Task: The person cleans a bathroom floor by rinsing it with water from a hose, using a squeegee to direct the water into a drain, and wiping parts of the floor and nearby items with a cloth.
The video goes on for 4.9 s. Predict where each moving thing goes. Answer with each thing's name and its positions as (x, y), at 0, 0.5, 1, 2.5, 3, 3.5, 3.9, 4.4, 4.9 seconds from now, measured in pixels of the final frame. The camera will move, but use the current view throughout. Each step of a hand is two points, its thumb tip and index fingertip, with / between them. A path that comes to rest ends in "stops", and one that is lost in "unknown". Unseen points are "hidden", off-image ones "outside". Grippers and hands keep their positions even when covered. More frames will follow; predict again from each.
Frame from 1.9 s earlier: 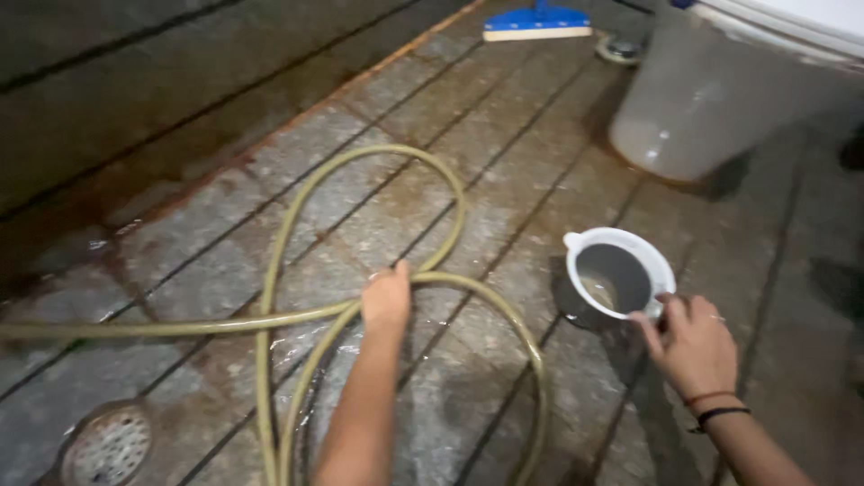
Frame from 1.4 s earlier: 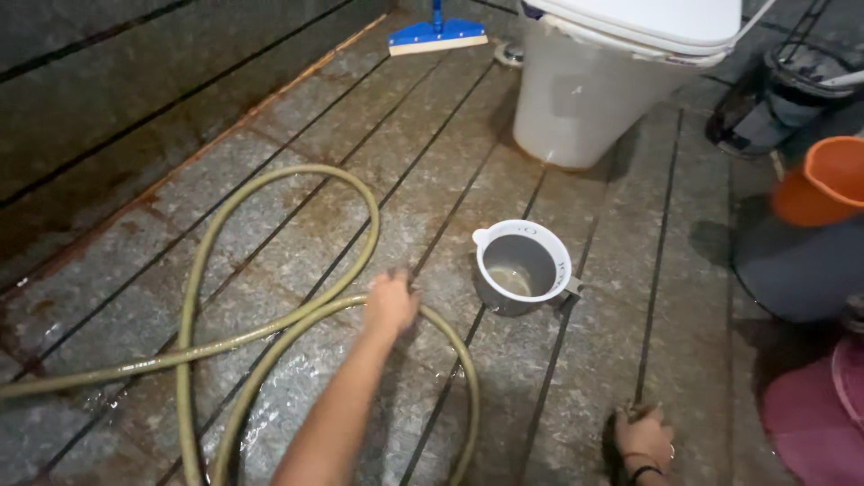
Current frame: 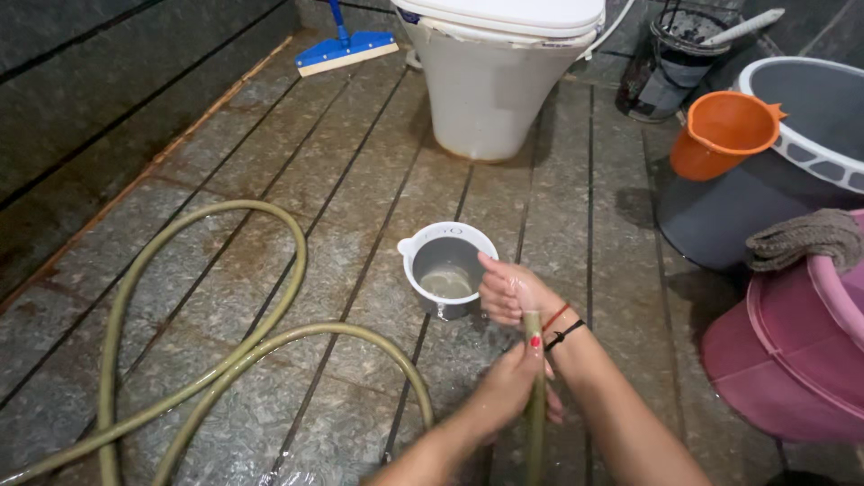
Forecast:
grey plastic mug with white rim: (448, 270) (448, 270) (448, 270) (405, 273) (370, 262) (363, 256) (359, 260) (540, 237) (655, 219)
olive green water hose: (324, 328) (317, 328) (308, 326) (312, 326) (307, 331) (299, 333) (310, 332) (336, 343) (336, 343)
left hand: (536, 342)/(548, 370) (478, 290)/(478, 309) (445, 243)/(464, 249) (385, 252)/(380, 237) (382, 263)/(387, 239) (389, 300)/(404, 282) (381, 278)/(387, 257) (524, 231)/(518, 201) (664, 236)/(623, 210)
right hand: (490, 254)/(513, 289) (502, 325)/(500, 297) (466, 346)/(463, 331) (458, 304)/(456, 304) (436, 342)/(434, 345) (448, 323)/(447, 328) (486, 326)/(486, 325) (556, 356)/(583, 291) (771, 284)/(747, 261)

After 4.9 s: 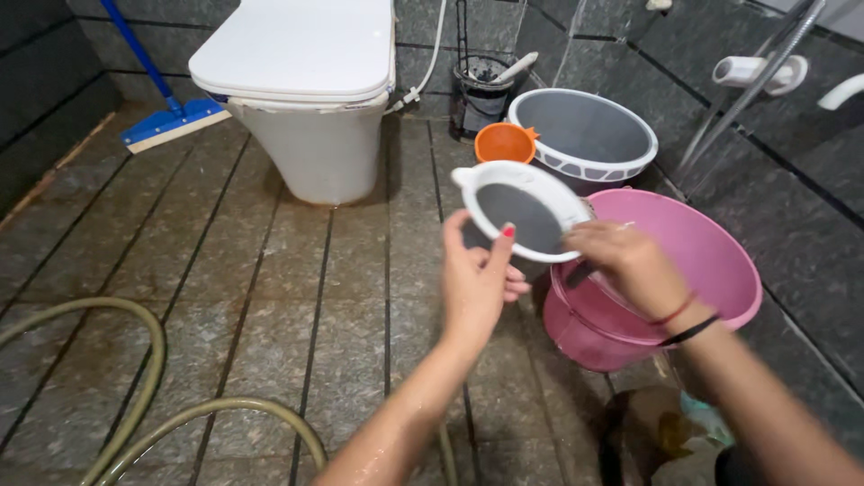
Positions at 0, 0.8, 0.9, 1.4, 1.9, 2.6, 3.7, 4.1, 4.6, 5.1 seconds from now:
grey plastic mug with white rim: (521, 216) (572, 262) (564, 290) (595, 278) (595, 278) (595, 278) hidden hidden hidden hidden
olive green water hose: (236, 402) (236, 402) (236, 402) (173, 411) (104, 456) (180, 401) (181, 405) (197, 405) (197, 358) (205, 389)
left hand: (495, 235)/(464, 218) (354, 289)/(343, 273) (356, 291)/(345, 277) (245, 369)/(238, 366) (202, 392)/(197, 392) (237, 328)/(237, 328) (194, 426)/(158, 400) (193, 419)/(176, 404) (163, 370)/(159, 372) (168, 403)/(158, 397)
right hand: (595, 257)/(572, 242) (639, 277)/(615, 268) (614, 292)/(590, 280) (465, 409)/(475, 387) (355, 302)/(355, 274) (392, 262)/(398, 252) (292, 289)/(298, 281) (300, 319)/(304, 307) (279, 339)/(272, 331) (286, 317)/(286, 304)

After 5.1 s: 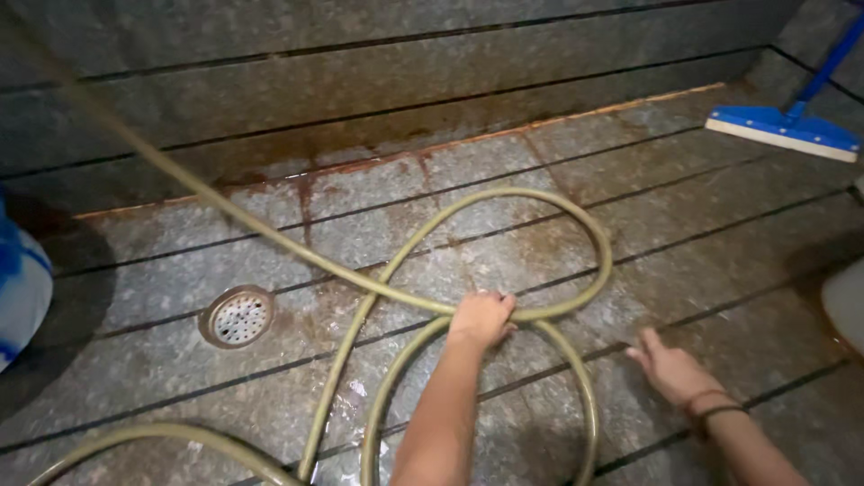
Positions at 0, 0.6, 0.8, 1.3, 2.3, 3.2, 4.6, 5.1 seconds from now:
olive green water hose: (520, 319) (455, 322) (446, 331) (429, 342) (377, 391) (358, 406) (348, 377) (330, 411)
left hand: (507, 311)/(507, 299) (340, 338)/(335, 337) (364, 349)/(340, 340) (364, 337)/(350, 327) (292, 363)/(286, 360) (244, 436)/(241, 463) (136, 409)/(137, 382) (140, 380)/(137, 377)
right hand: (630, 353)/(639, 342) (564, 368)/(561, 357) (518, 376)/(515, 364) (464, 395)/(464, 384) (390, 437)/(379, 422) outside/(330, 469) (301, 399)/(303, 381) (305, 365)/(312, 350)

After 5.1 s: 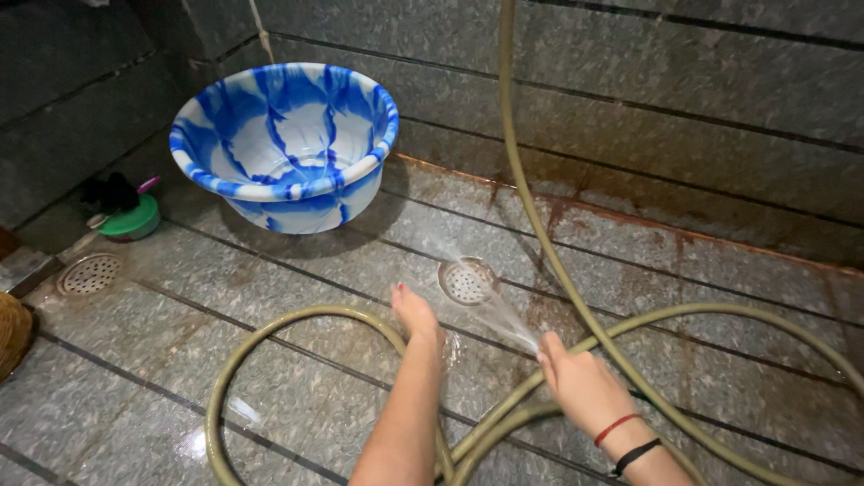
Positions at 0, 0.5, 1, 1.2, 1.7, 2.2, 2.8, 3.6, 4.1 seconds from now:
olive green water hose: (540, 408) (551, 394) (552, 393) (560, 389) (575, 387) (580, 386) stops
left hand: (403, 288)/(397, 285) (410, 283)/(404, 281) (413, 279)/(410, 275) (414, 279)/(411, 274) (417, 278)/(417, 271) (419, 276)/(419, 269) (420, 275)/(421, 268) (429, 277)/(429, 270) (425, 276)/(429, 269)
right hand: (542, 357)/(550, 349) (574, 335)/(582, 328) (642, 337)/(651, 330) (687, 345)/(699, 341) (718, 352)/(732, 350) (688, 340)/(697, 336) (687, 332)/(693, 332) (662, 343)/(668, 340) (691, 339)/(699, 334)

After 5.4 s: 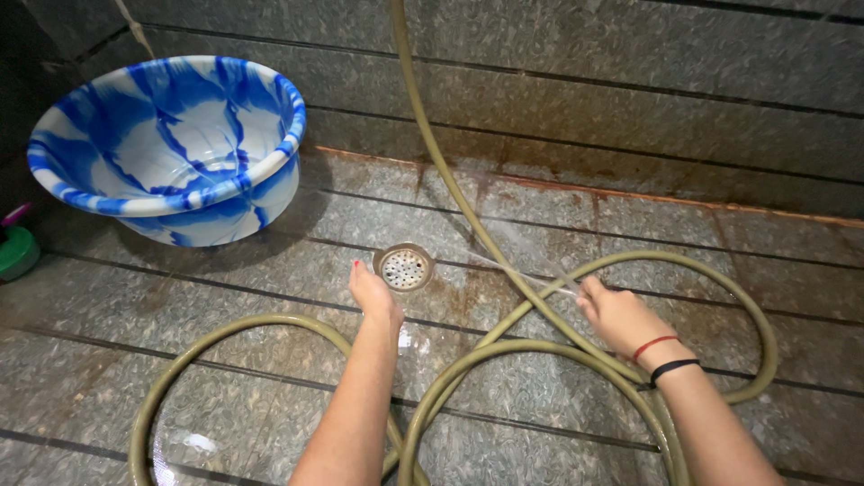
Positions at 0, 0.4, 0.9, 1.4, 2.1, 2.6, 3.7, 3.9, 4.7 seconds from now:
olive green water hose: (521, 346) (521, 346) (523, 347) (526, 346) (534, 345) (530, 348) (527, 355) (540, 345) (547, 351)
left hand: (359, 263)/(361, 257) (359, 264)/(361, 257) (359, 264)/(363, 256) (360, 264)/(363, 257) (362, 264)/(368, 257) (364, 264)/(370, 255) (391, 235)/(399, 236) (403, 235)/(418, 235) (394, 242)/(409, 246)
right hand: (580, 299)/(587, 294) (575, 319)/(584, 313) (561, 333)/(572, 329) (634, 330)/(643, 324) (644, 310)/(655, 305) (622, 290)/(636, 284) (625, 263)/(624, 263) (632, 267)/(633, 265) (623, 288)/(628, 287)

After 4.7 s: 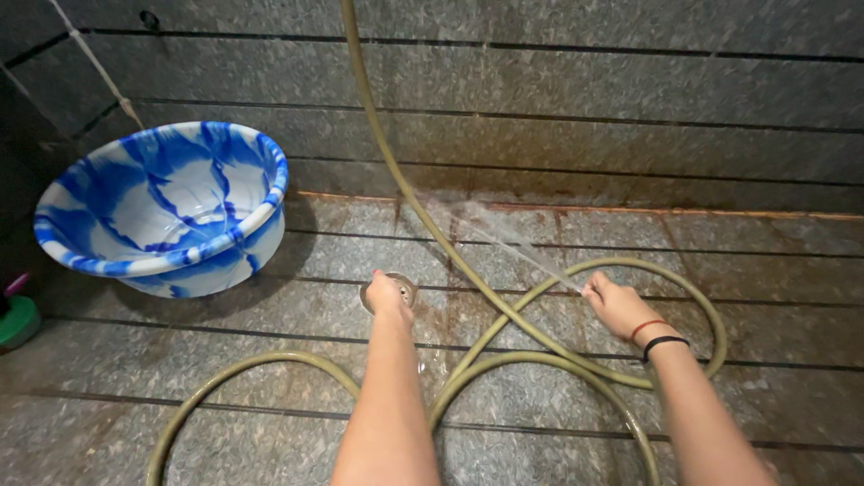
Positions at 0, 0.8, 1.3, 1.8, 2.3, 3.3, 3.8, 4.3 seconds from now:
olive green water hose: (527, 356) (526, 355) (538, 364) (545, 382) (586, 378) (602, 377) (843, 255) hidden
left hand: (378, 270)/(392, 272) (374, 267)/(388, 270) (384, 272)/(399, 276) (441, 202)/(447, 198) (577, 197)/(593, 195) (668, 251)/(669, 251) outside unknown
right hand: (586, 291)/(592, 290) (627, 299)/(637, 295) (586, 313)/(594, 307) (703, 264)/(711, 263) outside outside outside unknown

